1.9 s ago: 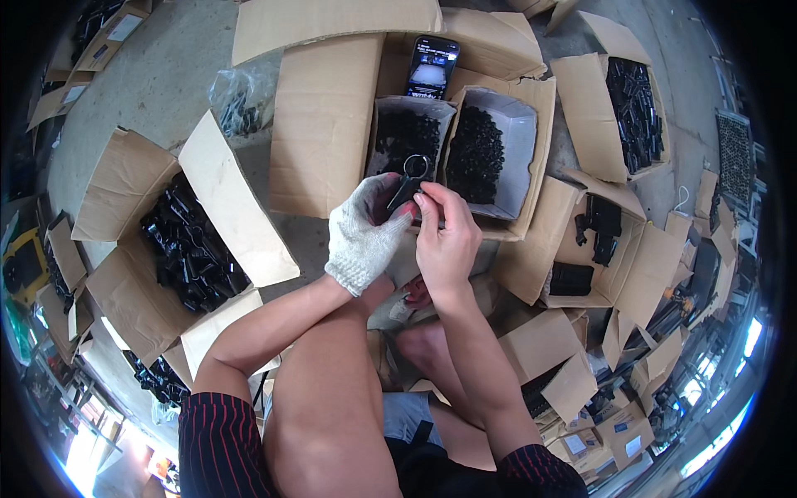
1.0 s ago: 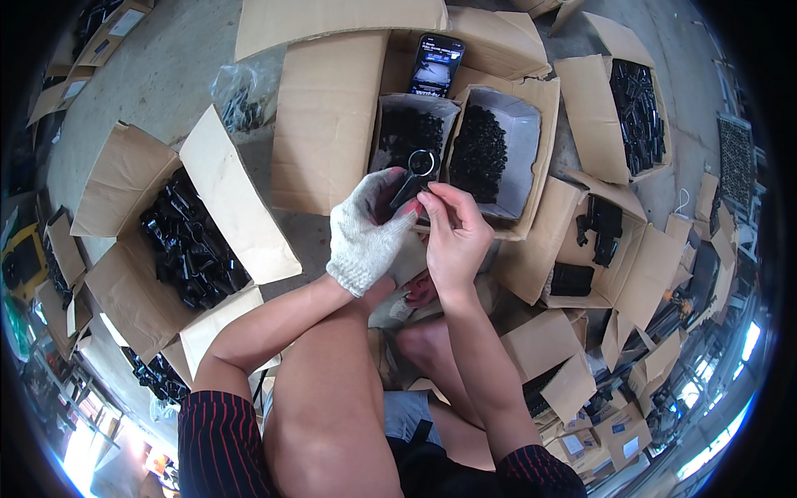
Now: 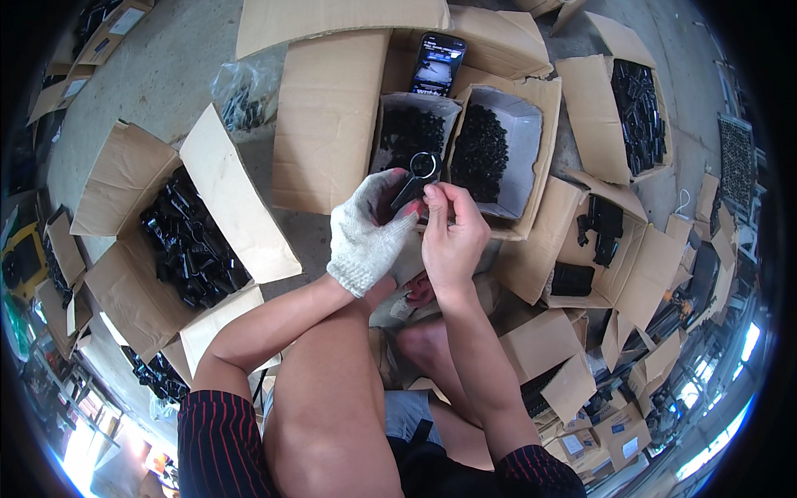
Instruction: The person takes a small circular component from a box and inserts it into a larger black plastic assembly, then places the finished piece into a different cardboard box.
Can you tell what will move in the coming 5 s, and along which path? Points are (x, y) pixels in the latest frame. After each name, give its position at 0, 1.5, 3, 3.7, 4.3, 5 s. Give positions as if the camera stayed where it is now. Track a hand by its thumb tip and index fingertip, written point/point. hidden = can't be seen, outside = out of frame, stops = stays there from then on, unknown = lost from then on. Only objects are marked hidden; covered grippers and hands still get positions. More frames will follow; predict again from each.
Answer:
black ring clamp: (415, 181) (415, 179) (420, 187) (357, 148) (287, 127) hidden
left hand: (416, 206)/(401, 174) (413, 205)/(399, 172) (421, 209)/(407, 180) (366, 177)/(347, 150) (297, 153)/(274, 131) (177, 240)/(181, 233)
right hand: (429, 189)/(432, 187) (423, 197)/(432, 189) (425, 196)/(438, 207) (487, 62)/(492, 68) (466, 47)/(474, 55) (594, 256)/(597, 254)

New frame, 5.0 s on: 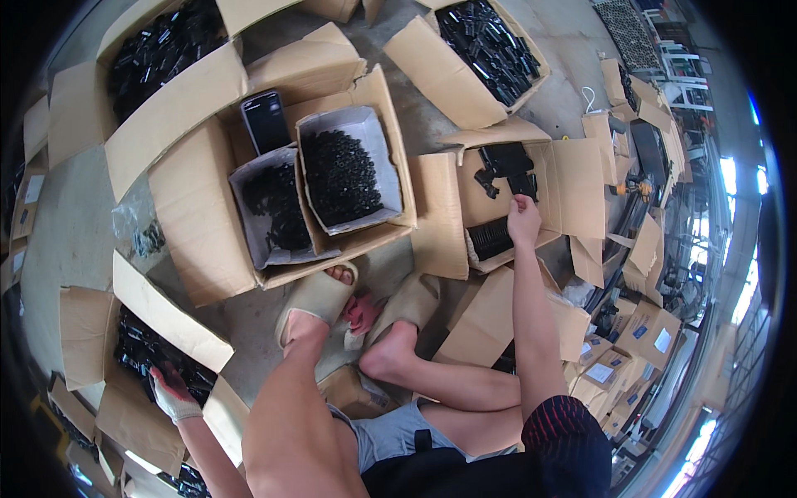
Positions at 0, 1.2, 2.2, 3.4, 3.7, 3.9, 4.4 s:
black ring clamp: hidden (526, 185) (343, 291) (301, 304) (287, 301) (281, 303) (288, 286)
left hand: (151, 365)/(152, 358) (147, 361)/(154, 368) (336, 314)/(337, 285) (314, 338)/(284, 274) (304, 333)/(273, 275) (298, 334)/(266, 280) (306, 313)/(281, 265)
right hand: (516, 201)/(519, 197) (524, 198)/(532, 198) (348, 303)/(351, 274) (297, 313)/(303, 283) (298, 271)/(300, 255) (283, 212)/(288, 202) (305, 109)/(310, 99)

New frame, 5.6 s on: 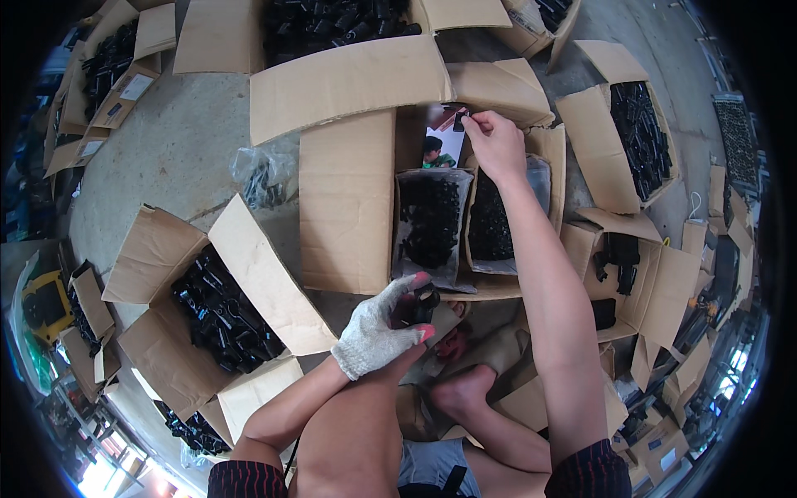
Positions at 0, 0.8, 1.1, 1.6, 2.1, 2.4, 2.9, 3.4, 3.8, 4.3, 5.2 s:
black ring clamp: (421, 304) (417, 303) (378, 266) (381, 261) (387, 257) (386, 256) (416, 272) (426, 276) (425, 279) (399, 251) (378, 245)
small round black nut: hidden hidden hidden hidden hidden (415, 233) (458, 269) (441, 272) (436, 273) hidden hidden
left hand: (427, 333)/(422, 277) (425, 330)/(414, 273) (395, 285)/(361, 239) (399, 280)/(367, 233) (402, 276)/(368, 230) (404, 277)/(370, 229) (431, 301)/(403, 237) (442, 309)/(416, 241) (430, 306)/(419, 242) (400, 269)/(402, 244) (379, 264)/(385, 246)
right hand: (466, 119)/(473, 120) (481, 134)/(484, 135) (425, 216)/(423, 204) (420, 212)/(421, 197) (416, 215)/(413, 200) (421, 236)/(425, 229) (456, 278)/(458, 264) (444, 280)/(453, 281) (435, 279)/(436, 271) (430, 221)/(438, 204) (427, 125)/(474, 107)

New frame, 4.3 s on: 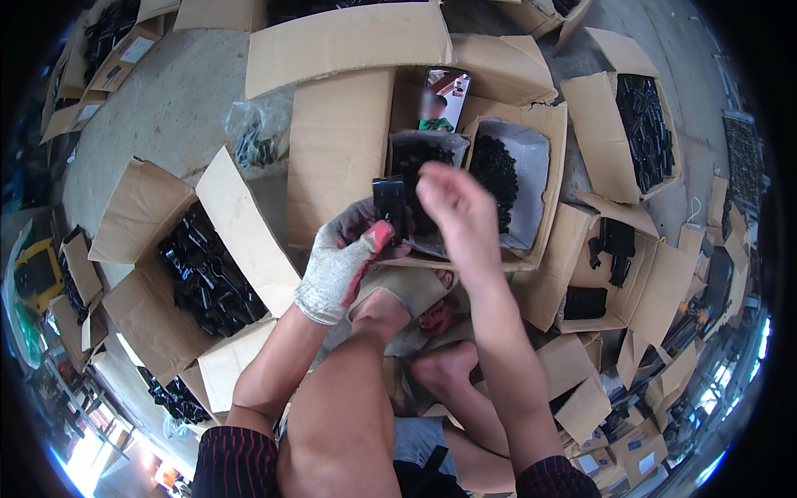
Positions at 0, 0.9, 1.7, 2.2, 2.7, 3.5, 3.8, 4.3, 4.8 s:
black ring clamp: (391, 209) (370, 202) (374, 204) (369, 206) (408, 216) (419, 217) (431, 219) stops
small black screw: hidden hidden hidden hidden hidden (472, 215) (446, 234) (445, 230) (439, 225)
left hand: (390, 227)/(395, 204) (368, 220)/(377, 204) (377, 229)/(375, 207) (374, 231)/(371, 210) (395, 233)/(400, 213) (423, 247)/(417, 215) stops
right hand: (425, 181)/(435, 167) (430, 91)/(480, 77) (429, 95)/(477, 80) (486, 89)/(518, 87) (480, 206)/(492, 191) (473, 217)/(475, 206) (449, 239)/(451, 227) (453, 236)/(455, 225) (441, 227)/(450, 227)

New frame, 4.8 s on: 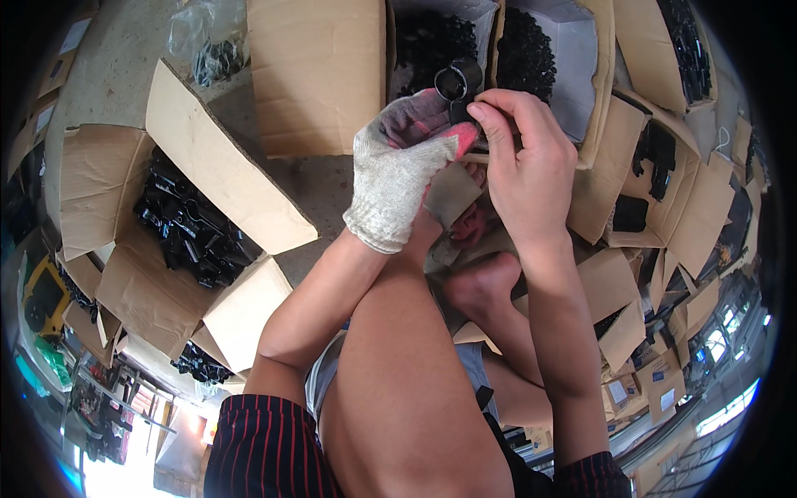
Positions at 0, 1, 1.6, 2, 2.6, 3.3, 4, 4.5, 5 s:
black ring clamp: (458, 91) (467, 95) (470, 96) (472, 96) (451, 100) (380, 143) hidden hidden hidden
black ring clamp: hidden hidden hidden hidden hidden hidden (651, 177) (649, 178) (630, 184)
left hand: (460, 133)/(440, 97) (471, 136)/(444, 98) (471, 134)/(447, 101) (475, 137)/(451, 102) (446, 143)/(428, 103) (372, 181)/(356, 129) (182, 243)/(168, 242) (182, 234)/(152, 243) (490, 217)/(508, 116)
right hand: (477, 104)/(489, 105) (489, 118)/(496, 110) (477, 117)/(499, 128) (479, 122)/(500, 116) (470, 122)/(488, 133) (654, 156)/(626, 163) (644, 187)/(655, 186) (643, 189)/(652, 189) (633, 204)/(635, 192)

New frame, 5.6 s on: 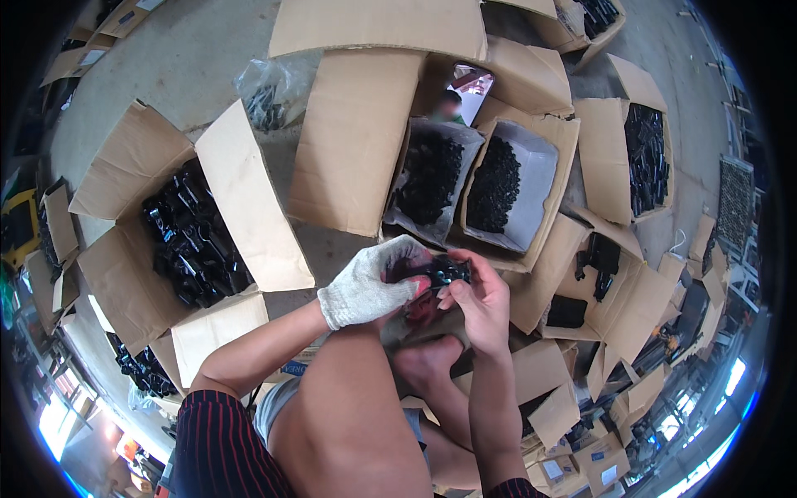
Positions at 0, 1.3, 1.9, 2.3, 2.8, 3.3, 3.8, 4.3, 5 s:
black ring clamp: (441, 271) (439, 277) (422, 270) (418, 278) (416, 274) (411, 279) (390, 249) (390, 225) (421, 238)
small round black nut: hidden hidden hidden hidden hidden hidden hidden (429, 215) (436, 244)
left hand: (429, 286)/(430, 257) (421, 311)/(435, 249) (415, 307)/(419, 242) (406, 311)/(414, 248) (410, 305)/(416, 243) (407, 302)/(406, 238) (393, 271)/(380, 213) (398, 246)/(379, 190) (415, 270)/(412, 206)
right hand: (450, 284)/(454, 253) (431, 292)/(450, 258) (411, 284)/(430, 252) (411, 290)/(428, 255) (408, 288)/(431, 253) (434, 254)/(448, 224) (426, 161)/(422, 152) (431, 219)/(430, 205) (426, 262)/(430, 245)

